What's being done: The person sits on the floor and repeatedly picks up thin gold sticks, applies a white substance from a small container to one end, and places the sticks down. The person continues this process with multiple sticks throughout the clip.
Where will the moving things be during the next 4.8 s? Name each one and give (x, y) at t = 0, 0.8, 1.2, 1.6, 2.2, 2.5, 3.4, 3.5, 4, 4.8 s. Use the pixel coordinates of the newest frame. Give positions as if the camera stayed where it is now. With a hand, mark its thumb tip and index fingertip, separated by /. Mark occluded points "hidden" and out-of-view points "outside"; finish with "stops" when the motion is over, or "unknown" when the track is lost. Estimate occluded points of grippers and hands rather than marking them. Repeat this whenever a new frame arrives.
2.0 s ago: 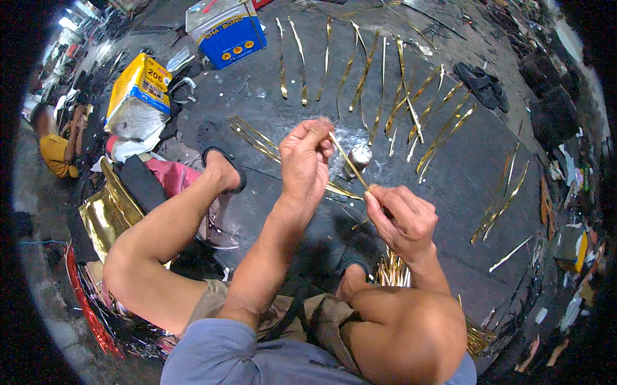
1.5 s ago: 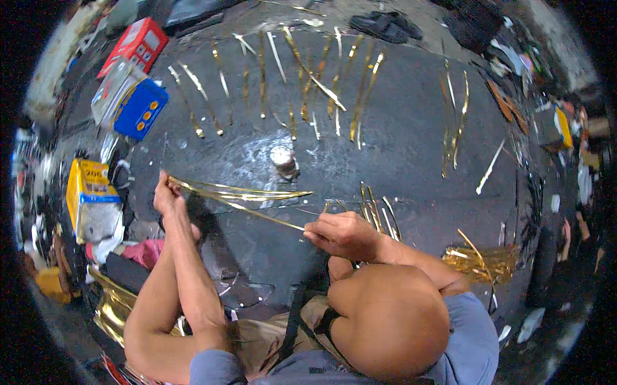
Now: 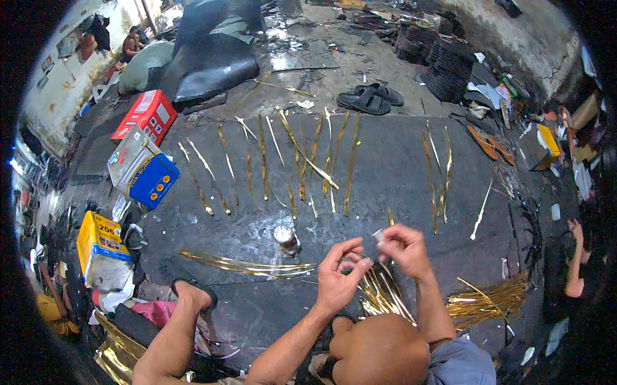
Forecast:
thin gold strip: (389, 226) (369, 252) (258, 263) (247, 283) (237, 268) hidden hidden hidden hidden hidden
thin gold strip: (352, 164) (352, 164) (352, 164) (352, 164) (352, 164) (360, 161) (356, 265) (356, 264) (337, 255) (259, 262)
left hand: (367, 260)/(363, 246) (304, 253)/(305, 250) (236, 234)/(238, 234) (175, 244)/(174, 251) (183, 249)/(171, 256) (261, 254)/(245, 239) (342, 258)/(340, 250) (340, 258)/(339, 251) (313, 249)/(312, 244) (212, 231)/(214, 234)
right hand: (380, 245)/(381, 242) (317, 264)/(317, 260) (301, 279)/(302, 276) (321, 305)/(321, 300) (345, 230)/(355, 224) (376, 200)/(380, 200) (345, 269)/(345, 261) (342, 268)/(342, 258) (318, 259)/(319, 249) (291, 284)/(292, 280)

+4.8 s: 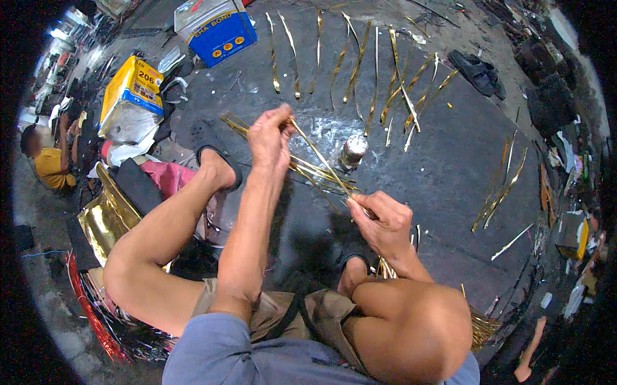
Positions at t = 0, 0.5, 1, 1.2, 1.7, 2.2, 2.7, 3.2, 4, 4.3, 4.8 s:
thin gold strip: (323, 161) (280, 182) (273, 159) hidden hidden hidden hidden hidden hidden hidden hidden
thin gold strip: (508, 188) (508, 188) (508, 188) (518, 194) (494, 218) (468, 223) (448, 205) (322, 162) (271, 161) hidden hidden
thin gold strip: (494, 188) (494, 188) (494, 188) (494, 188) (494, 188) (494, 188) (494, 188) (494, 188) (494, 188) (500, 186) (468, 192)
left hand: (287, 104)/(288, 108) (198, 103)/(198, 110) (215, 110)/(198, 118) (227, 110)/(205, 102) (400, 204)/(406, 190) (381, 186)/(381, 182) (381, 173)/(382, 171) (277, 98)/(276, 104) (211, 109)/(209, 119) (251, 109)/(222, 101) (419, 231)/(431, 210)
right hand: (355, 202)/(359, 199) (356, 241)/(358, 238) (483, 222)/(488, 225) (495, 224)/(496, 226) (451, 207)/(449, 205) (390, 210)/(396, 201) (391, 195)/(396, 192) (366, 218)/(370, 214) (450, 228)/(452, 228) (473, 225)/(477, 228) (425, 223)/(428, 216)

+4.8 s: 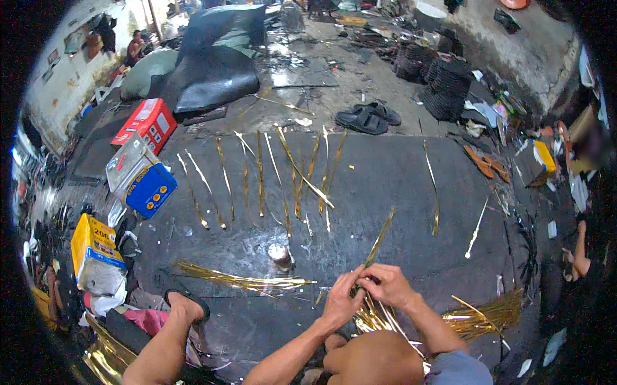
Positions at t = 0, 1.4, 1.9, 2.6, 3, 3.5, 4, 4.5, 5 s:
thin gold strip: (380, 239) (274, 282) (285, 265) (240, 279) (228, 299) hidden hidden hidden hidden
thin gold strip: (433, 183) (433, 183) (433, 183) (433, 183) (433, 183) (433, 180) (371, 233) (331, 274) (285, 273)
left hand: (362, 291)/(361, 270) (232, 250)/(233, 258) (275, 260)/(282, 257) (184, 238)/(185, 238) (155, 266)/(158, 270) (199, 265)/(186, 252) (349, 280)/(347, 270) (309, 267)/(308, 266) (274, 259)/(275, 257)
right hand: (361, 283)/(361, 275) (298, 297)/(300, 295) (308, 281)/(310, 278) (299, 310)/(300, 306) (315, 314)/(317, 313) (428, 226)/(433, 225) (353, 278)/(348, 273) (315, 281)/(314, 270) (297, 279)/(297, 277)

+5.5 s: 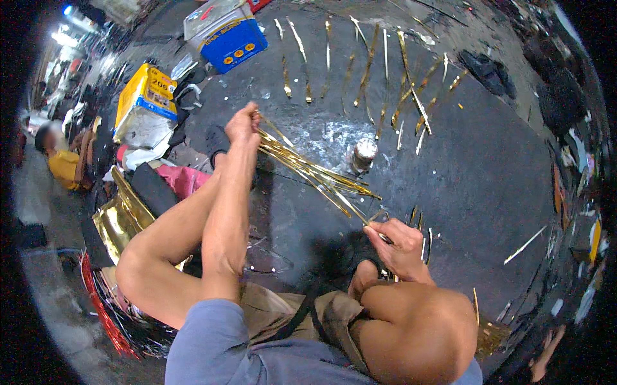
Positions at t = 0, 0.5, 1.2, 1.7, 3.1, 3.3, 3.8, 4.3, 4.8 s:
thin gold strip: (313, 171) (288, 171) hidden hidden hidden hidden hidden hidden hidden
thin gold strip: (524, 244) (524, 244) (524, 224) (472, 222) (330, 175) (323, 184) (328, 185) hidden hidden
thin gold strip: (327, 60) (327, 60) (327, 60) (327, 60) (327, 60) (327, 60) (327, 60) (331, 60) (350, 142)
left hand: (254, 102)/(252, 107) (227, 126)/(220, 132) (288, 139)/(286, 118) (415, 210)/(415, 204) (273, 106)/(271, 114) (253, 113)/(252, 116) (322, 107)/(311, 94) (315, 88)/(314, 88) (363, 162)/(363, 150)
right hand: (366, 230)/(371, 227) (455, 242)/(455, 243) (509, 244)/(513, 243) (410, 220)/(412, 217) (379, 233)/(384, 229) (381, 243)/(384, 240) (364, 230)/(372, 223) (388, 199)/(392, 186) (368, 179)/(374, 163)

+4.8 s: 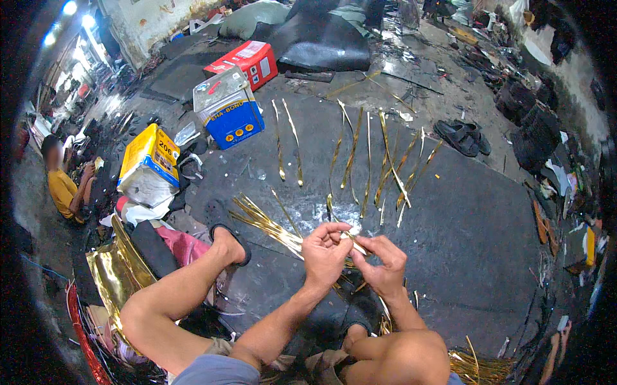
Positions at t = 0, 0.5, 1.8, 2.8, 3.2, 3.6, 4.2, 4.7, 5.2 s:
thin gold strip: (337, 221) (364, 251) (310, 243) hidden hidden hidden hidden hidden hidden
thin gold strip: (279, 141) (279, 141) (279, 141) (322, 202) (396, 258) (400, 258) (329, 233) (297, 248) (308, 240)
left hand: (348, 238)/(348, 228) (359, 240)/(359, 236) (274, 178)/(260, 175) (374, 234)/(373, 227) (384, 242)/(384, 241) (383, 243)/(385, 240) (290, 182)/(289, 187) (241, 182)/(237, 186) (268, 178)/(265, 169)
right hand: (353, 252)/(358, 239) (368, 252)/(372, 246) (348, 287)/(353, 285) (364, 253)/(377, 230) (384, 258)/(389, 247) (386, 254)/(390, 247) (357, 276)/(361, 271) (352, 296)/(354, 293) (347, 292)/(349, 287)

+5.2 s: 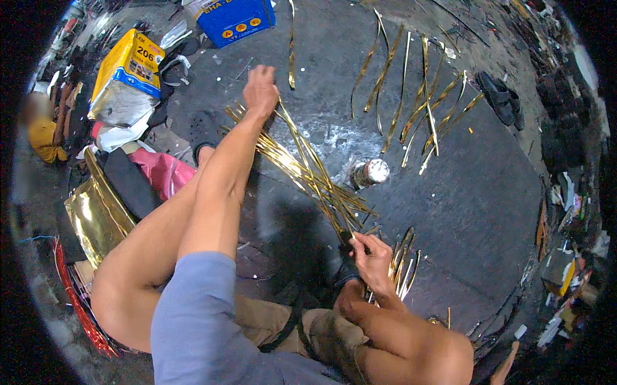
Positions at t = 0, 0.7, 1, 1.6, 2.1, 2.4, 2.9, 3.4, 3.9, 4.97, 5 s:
thin gold strip: (291, 45) (327, 71) (391, 163) (448, 251) (352, 200) (318, 195) (335, 203) hidden hidden hidden hidden
thin gold strip: (382, 71) (382, 71) (382, 71) (382, 71) (382, 71) (382, 71) (382, 71) (404, 54) (511, 268) (358, 192) (348, 191)
left hand: (273, 84)/(271, 71) (345, 116)/(346, 108) (380, 190)/(378, 179) (394, 215)/(399, 205) (302, 108)/(301, 110) (255, 94)/(250, 101) (327, 100)/(331, 86) (441, 110)/(451, 100) (518, 275)/(517, 268) (339, 139)/(337, 139) (328, 130)/(325, 130)
right hand: (352, 241)/(355, 234) (379, 209)/(394, 190) (375, 207)/(389, 187) (404, 229)/(415, 220) (368, 241)/(373, 236) (366, 260)/(369, 257) (351, 256)/(356, 254) (421, 244)/(433, 234) (493, 269)/(510, 260) (374, 243)/(378, 241) (371, 245)/(374, 244)

